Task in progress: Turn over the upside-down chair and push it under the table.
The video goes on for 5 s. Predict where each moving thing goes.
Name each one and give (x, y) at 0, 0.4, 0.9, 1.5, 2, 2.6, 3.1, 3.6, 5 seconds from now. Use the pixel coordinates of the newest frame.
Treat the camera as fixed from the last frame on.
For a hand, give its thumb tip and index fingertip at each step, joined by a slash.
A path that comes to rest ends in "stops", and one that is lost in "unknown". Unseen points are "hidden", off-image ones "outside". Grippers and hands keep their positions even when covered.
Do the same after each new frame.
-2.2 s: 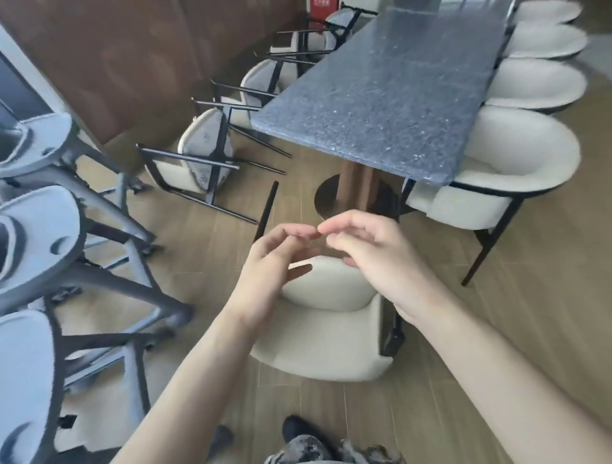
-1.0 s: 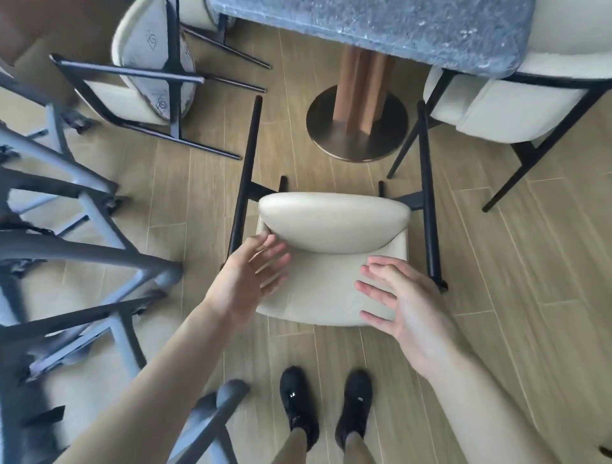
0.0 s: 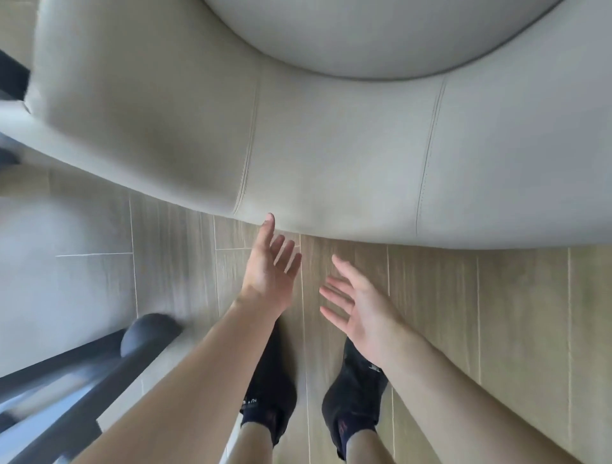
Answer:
cream armchair with black legs: (354, 96) (341, 136) (339, 140) (371, 94) outside hidden hidden hidden hidden
left hand: (276, 215)/(281, 227) (258, 202)/(259, 213) (250, 195)/(262, 193) (211, 206)/(223, 235) unknown
right hand: (329, 257)/(333, 265) (340, 218)/(342, 233) (371, 205)/(376, 213) (402, 231)/(399, 252) unknown

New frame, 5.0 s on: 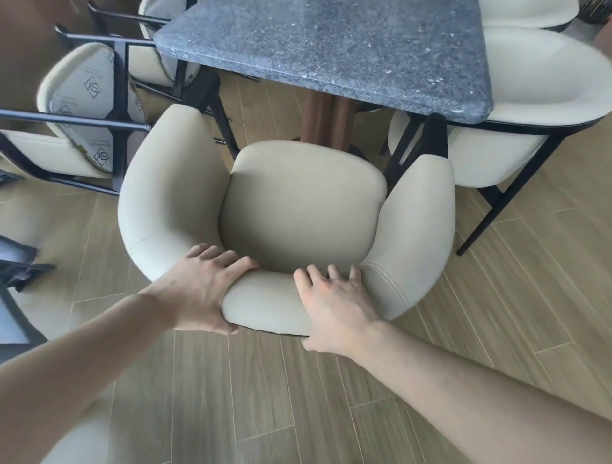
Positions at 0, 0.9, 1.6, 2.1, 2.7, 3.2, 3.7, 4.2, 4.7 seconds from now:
cream armchair with black legs: (298, 234) (300, 216) (260, 167) (258, 142) (259, 142) (252, 127) (309, 181) stops
left hand: (237, 333)/(252, 275) (236, 280)/(262, 227) (210, 224)/(217, 189) (218, 187)/(226, 158) (223, 188)/(234, 159) (214, 155)/(229, 134) outside unknown
right hand: (312, 341)/(306, 286) (292, 295)/(299, 246) (265, 239)/(269, 195) (266, 199)/(272, 160) (265, 198)/(272, 157) (259, 174)/(263, 148) outside unknown

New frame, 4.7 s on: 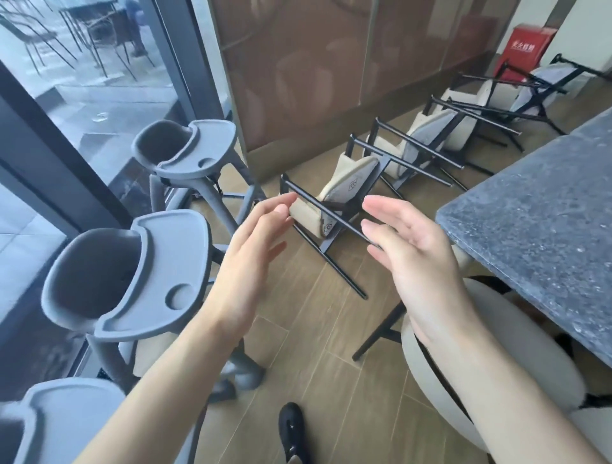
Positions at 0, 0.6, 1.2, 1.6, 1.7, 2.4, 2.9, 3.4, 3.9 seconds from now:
left hand: (276, 204)/(300, 192) (247, 117)/(262, 117) (264, 55)/(273, 57) (243, 50)/(253, 52) (235, 47)/(245, 49) (256, 35)/(265, 38) (308, 18)/(315, 23) (365, 37)/(370, 41) (375, 58)/(374, 60)
right hand: (363, 218)/(358, 191) (299, 136)/(294, 121) (287, 72)/(283, 64) (257, 62)/(252, 56) (252, 57)/(248, 51) (279, 39)/(278, 33) (318, 24)/(318, 20) (363, 49)/(364, 44) (360, 61)/(363, 59)

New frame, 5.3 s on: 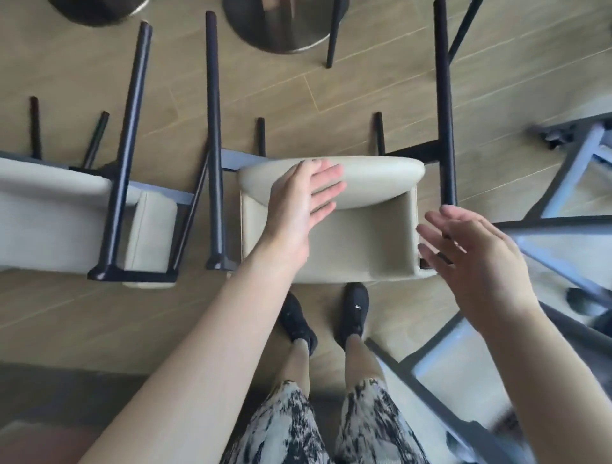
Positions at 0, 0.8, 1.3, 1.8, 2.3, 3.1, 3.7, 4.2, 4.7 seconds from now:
cream armchair with black legs: (333, 210) (333, 210) (333, 210) (314, 228) (316, 220) (323, 161) (312, 170) (283, 166) (282, 125)
left hand: (317, 162)/(334, 162) (304, 264)/(314, 263) (298, 281)/(309, 282) (289, 285)/(299, 279) (281, 282)/(284, 270) (256, 256)/(269, 246) (244, 285)/(257, 268) (178, 267)/(228, 256) (229, 202)/(191, 178)
right hand: (448, 224)/(439, 209) (356, 267)/(348, 272) (352, 281)/(339, 286) (359, 277)/(348, 275) (360, 276)/(350, 270) (354, 271)/(354, 274) (350, 316)/(337, 260) (329, 282)/(314, 229) (313, 217)/(303, 166)

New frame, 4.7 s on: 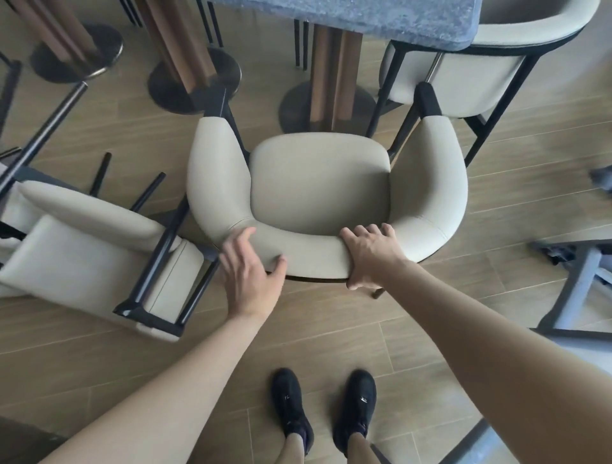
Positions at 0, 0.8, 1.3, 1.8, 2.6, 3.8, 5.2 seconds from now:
cream armchair with black legs: (323, 206) (317, 195) (309, 155) (316, 143) (300, 147) stops
left hand: (281, 258)/(255, 233) (278, 257)/(299, 210) (254, 188)/(277, 144) (258, 174)/(281, 133) (212, 200)/(215, 183) unknown
right hand: (350, 285)/(346, 240) (341, 256)/(326, 205) (301, 201)/(296, 160) (305, 187)/(301, 147) (238, 151)/(224, 133) unknown

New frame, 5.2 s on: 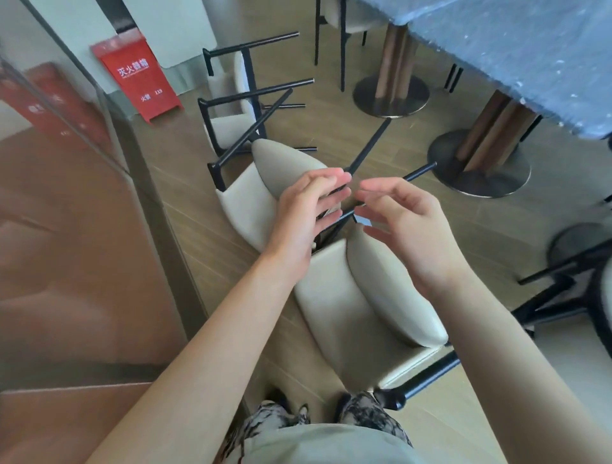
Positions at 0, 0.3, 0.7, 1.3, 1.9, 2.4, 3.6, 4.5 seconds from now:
cream armchair with black legs: (368, 301) (368, 301) (368, 301) (368, 301) (368, 301) (368, 301) (391, 282) (405, 256)
left hand: (334, 180)/(347, 172) (372, 167)/(384, 163) (365, 195)/(374, 200) (342, 248)/(348, 252) (319, 295)/(325, 302) (318, 312)/(312, 324) (335, 282)/(325, 291) (334, 263)/(323, 275)
right hand: (373, 199)/(361, 189) (388, 186)/(380, 181) (373, 215)/(372, 207) (367, 288)/(368, 281) (345, 320)/(336, 319) (337, 345)/(324, 356) (357, 337)/(349, 346) (349, 329)/(358, 312)

